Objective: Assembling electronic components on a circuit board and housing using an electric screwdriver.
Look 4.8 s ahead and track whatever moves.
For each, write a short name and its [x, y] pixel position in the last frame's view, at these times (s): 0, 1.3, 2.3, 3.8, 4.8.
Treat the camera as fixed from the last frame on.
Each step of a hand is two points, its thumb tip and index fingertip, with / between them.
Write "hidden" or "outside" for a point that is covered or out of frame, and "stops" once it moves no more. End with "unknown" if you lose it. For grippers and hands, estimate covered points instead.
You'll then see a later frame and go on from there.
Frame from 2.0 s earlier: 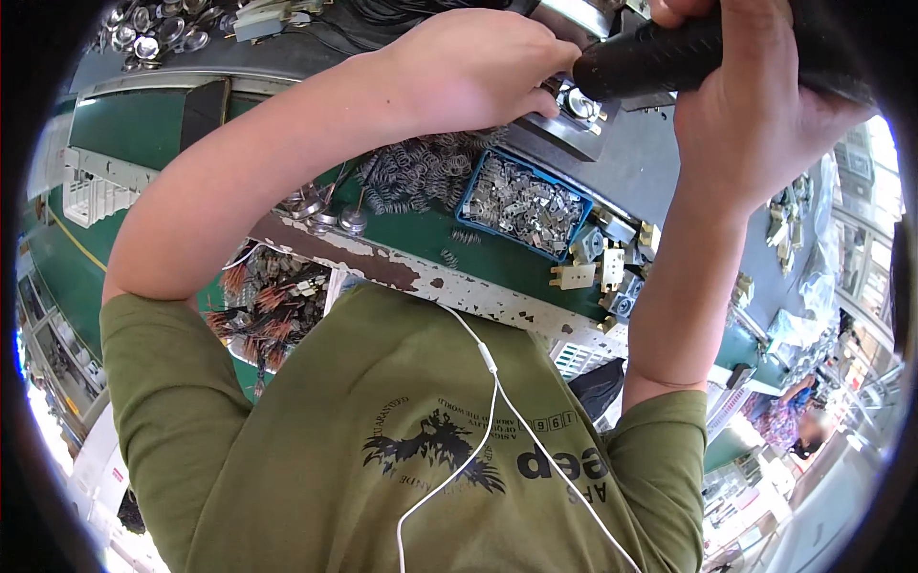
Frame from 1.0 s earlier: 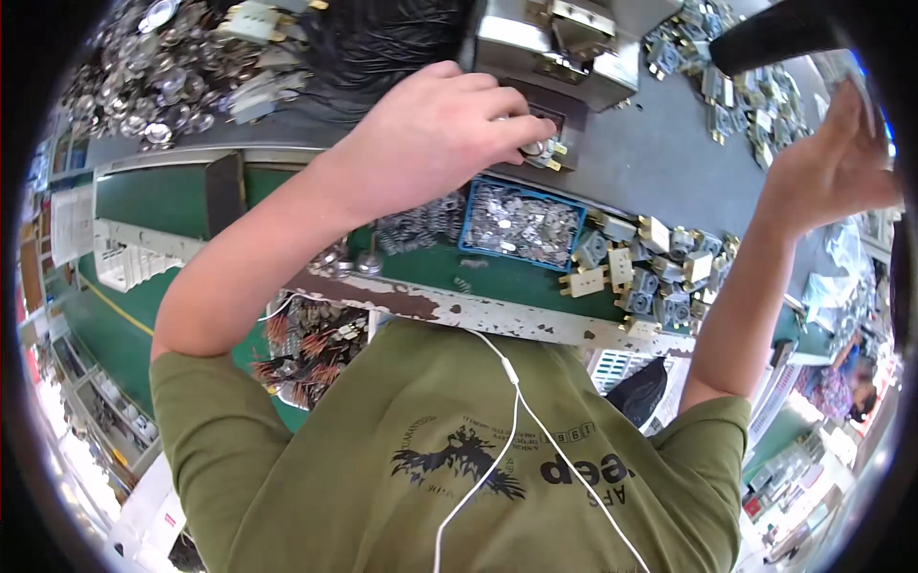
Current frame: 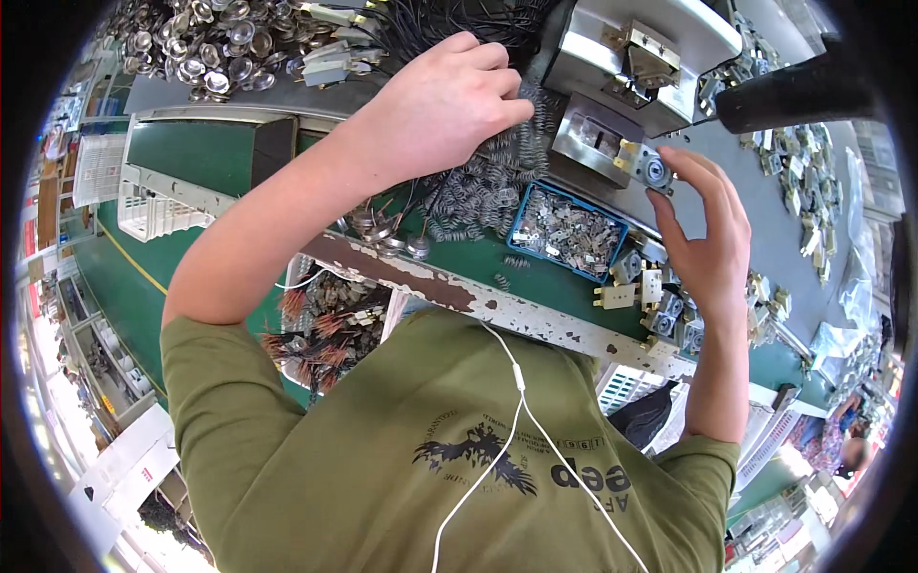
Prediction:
thermostat housing with brass terminals: [650, 168] [608, 138] stops
round metal capsule with black lead: hidden [472, 261] hidden hidden [649, 272]
left hand: [491, 118]/[501, 112] [467, 30]/[492, 37] [453, 171]/[385, 145] [513, 116]/[527, 82] [601, 143]/[603, 129]
right hand: [658, 192]/[665, 153] [511, 212]/[486, 200] [434, 250]/[397, 202] [650, 217]/[636, 179] [617, 274]/[624, 260]

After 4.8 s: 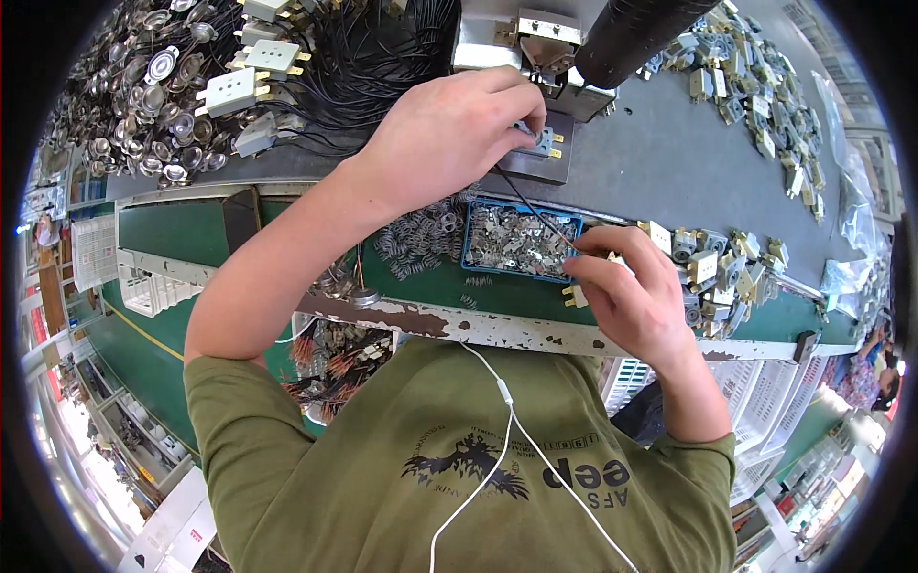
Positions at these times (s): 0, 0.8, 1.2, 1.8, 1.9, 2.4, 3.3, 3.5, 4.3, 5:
black electric screwdriver: [645, 26] [645, 26] [645, 26] [645, 26] [645, 26] [645, 26] [645, 26] [692, 1] [725, 26] outside
round metal capsule with black lead: [608, 264] [578, 176] [589, 159] [568, 177] [562, 178] [557, 177] [536, 136] stops
left hand: [528, 143]/[526, 128] [499, 161]/[502, 146] [506, 177]/[512, 160] [500, 182]/[498, 164] [513, 199]/[499, 174] [517, 205]/[492, 176] [516, 157]/[528, 129] [515, 149]/[528, 121] [524, 151]/[510, 128] [526, 152]/[514, 129]
right hand: [578, 271]/[575, 258] [593, 171]/[552, 146] [594, 165]/[571, 133] [569, 197]/[558, 148] [563, 205]/[561, 152] [558, 203]/[554, 158] unknown

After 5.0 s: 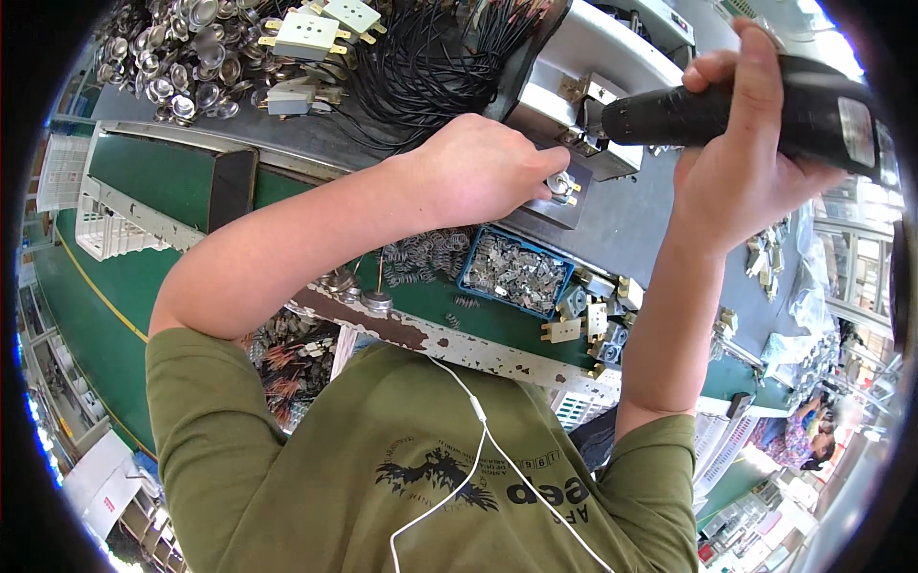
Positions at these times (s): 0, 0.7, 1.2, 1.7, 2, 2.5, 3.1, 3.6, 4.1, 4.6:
black electric screwdriver: [739, 115] [706, 70] [727, 89] [727, 145] [722, 145] [718, 141] [733, 178] [755, 148] [747, 130] [745, 130]
left hand: [539, 195]/[534, 171] [534, 194]/[530, 168] [539, 196]/[534, 173] [540, 193]/[537, 164] [538, 195]/[535, 166] [539, 194]/[538, 167] [520, 259]/[530, 246] [513, 283]/[509, 275] [519, 279]/[528, 272] [522, 277]/[536, 266]
right hand: [741, 39]/[772, 45] outside [744, 17]/[790, 34] [714, 92]/[720, 85] [687, 91]/[695, 86] [651, 98]/[673, 84] [795, 176]/[793, 134] [785, 102]/[789, 84] [760, 72]/[786, 73] [764, 68]/[810, 92]

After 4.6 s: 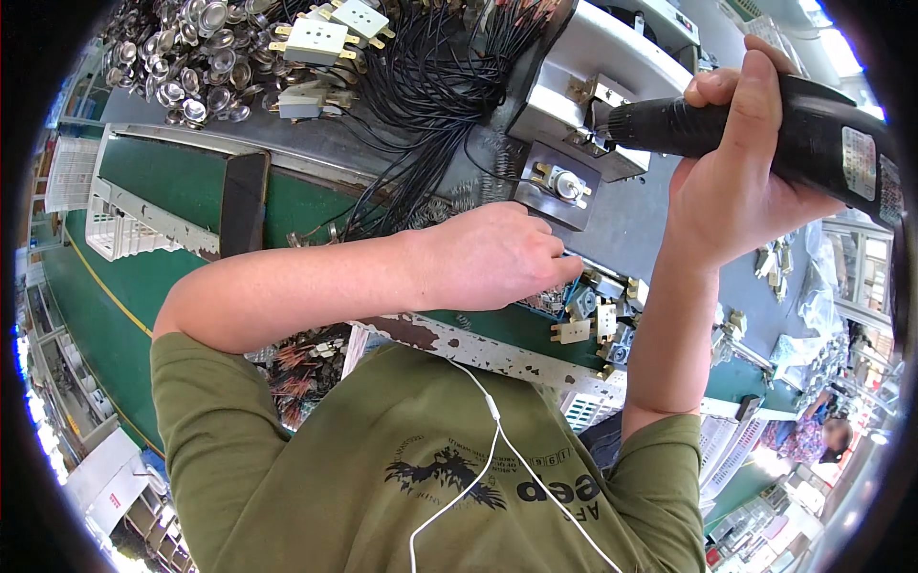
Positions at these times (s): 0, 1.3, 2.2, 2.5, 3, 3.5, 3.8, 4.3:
black electric screwdriver: [753, 132] [757, 129] [716, 84] [744, 172] [711, 133] [609, 128] [668, 113] [736, 170]
left hand: [533, 279]/[548, 267] [526, 247]/[547, 242] [537, 192]/[539, 178] [544, 199]/[538, 185] [534, 189]/[533, 177] [537, 186]/[534, 166] [538, 192]/[532, 167] [548, 201]/[555, 178]
right hand: [770, 71]/[815, 93] [781, 78]/[802, 74] [734, 9]/[759, 4] [712, 70]/[747, 57] [662, 65]/[722, 53] [595, 31]/[668, 4] [608, 56]/[632, 42] [794, 104]/[774, 45]

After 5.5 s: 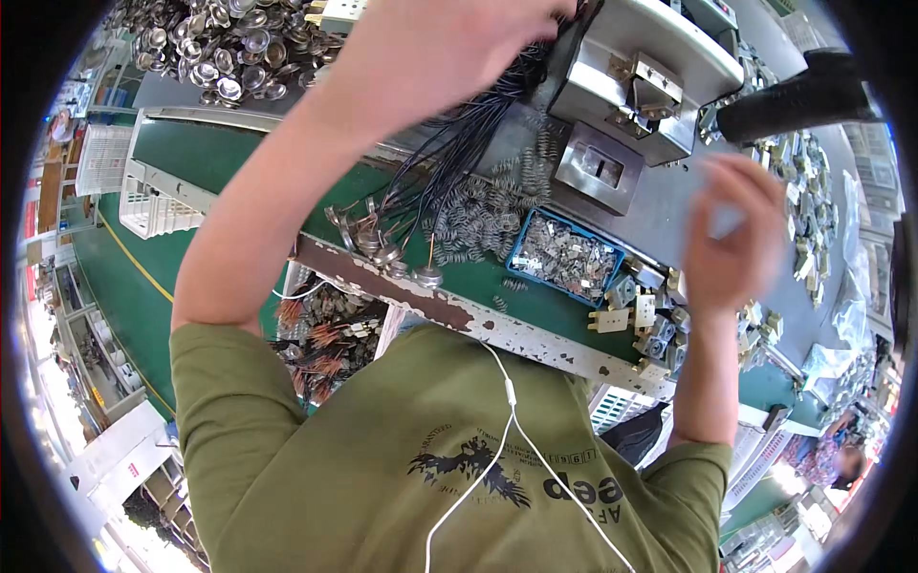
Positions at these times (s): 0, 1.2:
left hand: [544, 21]/[565, 1] [527, 72]/[544, 52]
right hand: [718, 184]/[724, 164] [718, 210]/[723, 176]

